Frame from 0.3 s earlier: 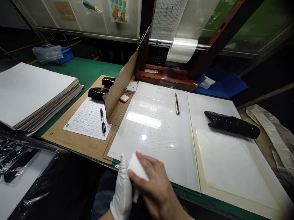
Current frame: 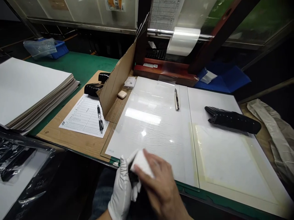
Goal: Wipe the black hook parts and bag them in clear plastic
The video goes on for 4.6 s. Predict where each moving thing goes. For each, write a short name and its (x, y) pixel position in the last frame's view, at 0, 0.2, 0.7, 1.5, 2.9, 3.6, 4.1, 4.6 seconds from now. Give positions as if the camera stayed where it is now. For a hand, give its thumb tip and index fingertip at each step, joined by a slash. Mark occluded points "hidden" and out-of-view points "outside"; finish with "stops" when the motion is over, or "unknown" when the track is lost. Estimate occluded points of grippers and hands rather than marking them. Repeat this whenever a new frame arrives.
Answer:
white wiping pad: (142, 164) (140, 165) (153, 162) (152, 175) (151, 164) (143, 181) (137, 168) (133, 157)
black hook part: hidden (132, 179) (140, 170) hidden (135, 175) (141, 163) (145, 156) (128, 176)
right hand: (152, 172)/(139, 161) (153, 173)/(141, 158) (158, 173)/(149, 157) (164, 177)/(150, 163) (156, 169)/(148, 155) (155, 192)/(148, 175) (147, 178)/(136, 168) (144, 171)/(134, 159)

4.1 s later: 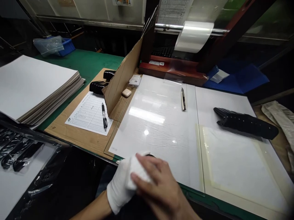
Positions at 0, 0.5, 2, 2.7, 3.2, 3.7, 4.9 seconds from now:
white wiping pad: (142, 169) (140, 158) hidden (133, 106) stops
black hook part: (150, 157) (133, 176) hidden hidden (145, 137) (156, 124) (167, 130)
roll of clear plastic film: (194, 37) (194, 37) (194, 37) (194, 37) (194, 37) (197, 32) (195, 37)
clear plastic sheet: hidden hidden hidden hidden hidden (175, 94) (169, 131)
left hand: (148, 171)/(147, 171) (145, 166)/(149, 160) unknown
right hand: (152, 180)/(141, 169) (149, 173)/(139, 160) unknown

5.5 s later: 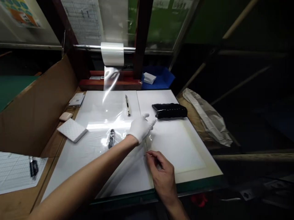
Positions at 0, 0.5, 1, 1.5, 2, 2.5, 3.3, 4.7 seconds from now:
white wiping pad: (72, 130) (72, 130) (72, 130) (106, 149) (98, 202) outside (99, 194) (110, 182)
black hook part: hidden (139, 151) (52, 215) (69, 198) hidden hidden outside hidden
left hand: (157, 119)/(151, 116) (136, 152)/(141, 158) outside/(66, 207) (77, 191)/(80, 179) unknown
right hand: (148, 156)/(146, 155) (158, 159)/(151, 156) (74, 189)/(83, 185) (80, 169)/(80, 151) (86, 218)/(70, 205) outside (89, 210)/(79, 202) (102, 205)/(88, 191)

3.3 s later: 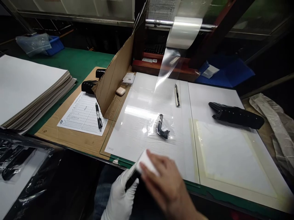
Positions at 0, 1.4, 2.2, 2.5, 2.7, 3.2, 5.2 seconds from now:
white wiping pad: (147, 163) (156, 158) (152, 174) (155, 172) (156, 157) (155, 162) (135, 158)
black hook part: (132, 179) hidden (141, 179) (143, 176) (140, 155) (143, 174) (128, 175)
right hand: (149, 171)/(142, 161) (157, 173)/(150, 157) (162, 181)/(151, 165) (163, 177)/(152, 161) (160, 166)/(162, 148) (162, 170)/(153, 157) (142, 174)/(131, 161)

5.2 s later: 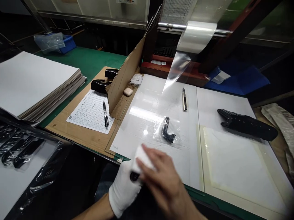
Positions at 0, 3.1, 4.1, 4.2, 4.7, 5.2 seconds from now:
white wiping pad: (143, 159) (144, 109) stops
black hook part: (135, 176) (202, 186) (175, 130) stops
roll of clear plastic film: (197, 37) (197, 37) (203, 36) stops
left hand: (151, 167)/(151, 157) (212, 169)/(216, 180) (160, 135)/(156, 137) (160, 137)/(156, 140) (178, 126)/(176, 125) (178, 121)/(174, 122)

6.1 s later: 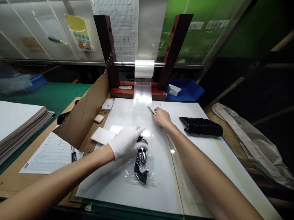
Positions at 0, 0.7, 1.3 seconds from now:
left hand: (147, 143)/(144, 129) (138, 123)/(138, 106) (140, 123)/(140, 111)
right hand: (151, 112)/(154, 111) (156, 112)/(154, 114) (149, 120)/(150, 123)

